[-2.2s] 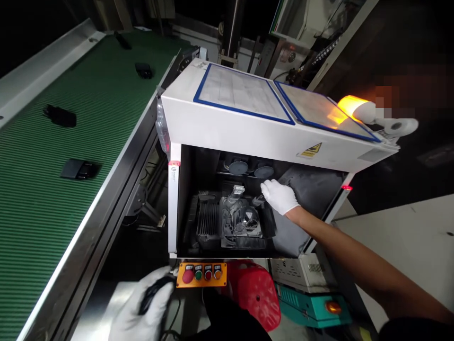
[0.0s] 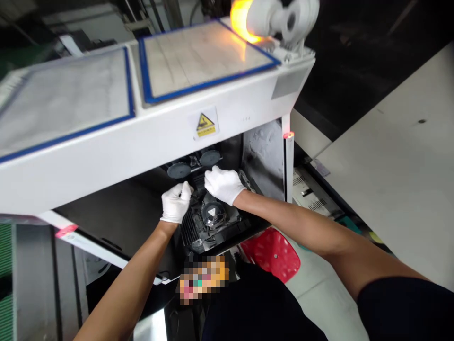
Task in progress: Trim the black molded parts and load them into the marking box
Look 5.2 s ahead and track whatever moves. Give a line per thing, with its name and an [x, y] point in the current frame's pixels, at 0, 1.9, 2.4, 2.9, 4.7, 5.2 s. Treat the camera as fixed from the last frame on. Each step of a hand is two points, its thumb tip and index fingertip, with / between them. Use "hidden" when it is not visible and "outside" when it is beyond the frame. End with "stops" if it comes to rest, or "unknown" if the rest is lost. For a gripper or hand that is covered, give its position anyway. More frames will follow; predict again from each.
left hand: [187, 183]/[192, 190] [149, 197]/[165, 187] [179, 189]/[182, 187] [160, 182]/[171, 180] unknown
right hand: [207, 177]/[212, 179] [171, 192]/[180, 182] unknown

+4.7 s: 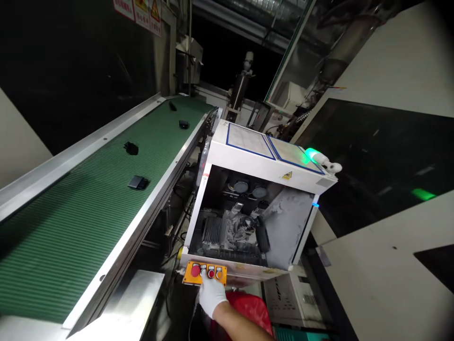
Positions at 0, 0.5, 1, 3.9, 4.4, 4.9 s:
right hand: [204, 288]/[205, 270] outside outside unknown

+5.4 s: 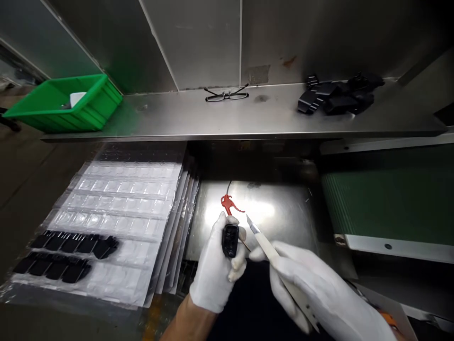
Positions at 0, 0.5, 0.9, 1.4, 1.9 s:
black molded plastic part: [230, 240] [225, 237] [214, 229] [197, 239] [174, 264]
white-handled trimming knife: [273, 258] [263, 260] [264, 216] [255, 217] [235, 225]
left hand: [227, 217]/[237, 225] [220, 214]/[236, 234] [211, 220]/[220, 228] [193, 235]/[197, 225] [185, 265]/[185, 247]
right hand: [267, 249]/[249, 254] [275, 263]/[250, 269] [263, 223]/[259, 231] [265, 219]/[268, 223] [226, 219]/[231, 208]

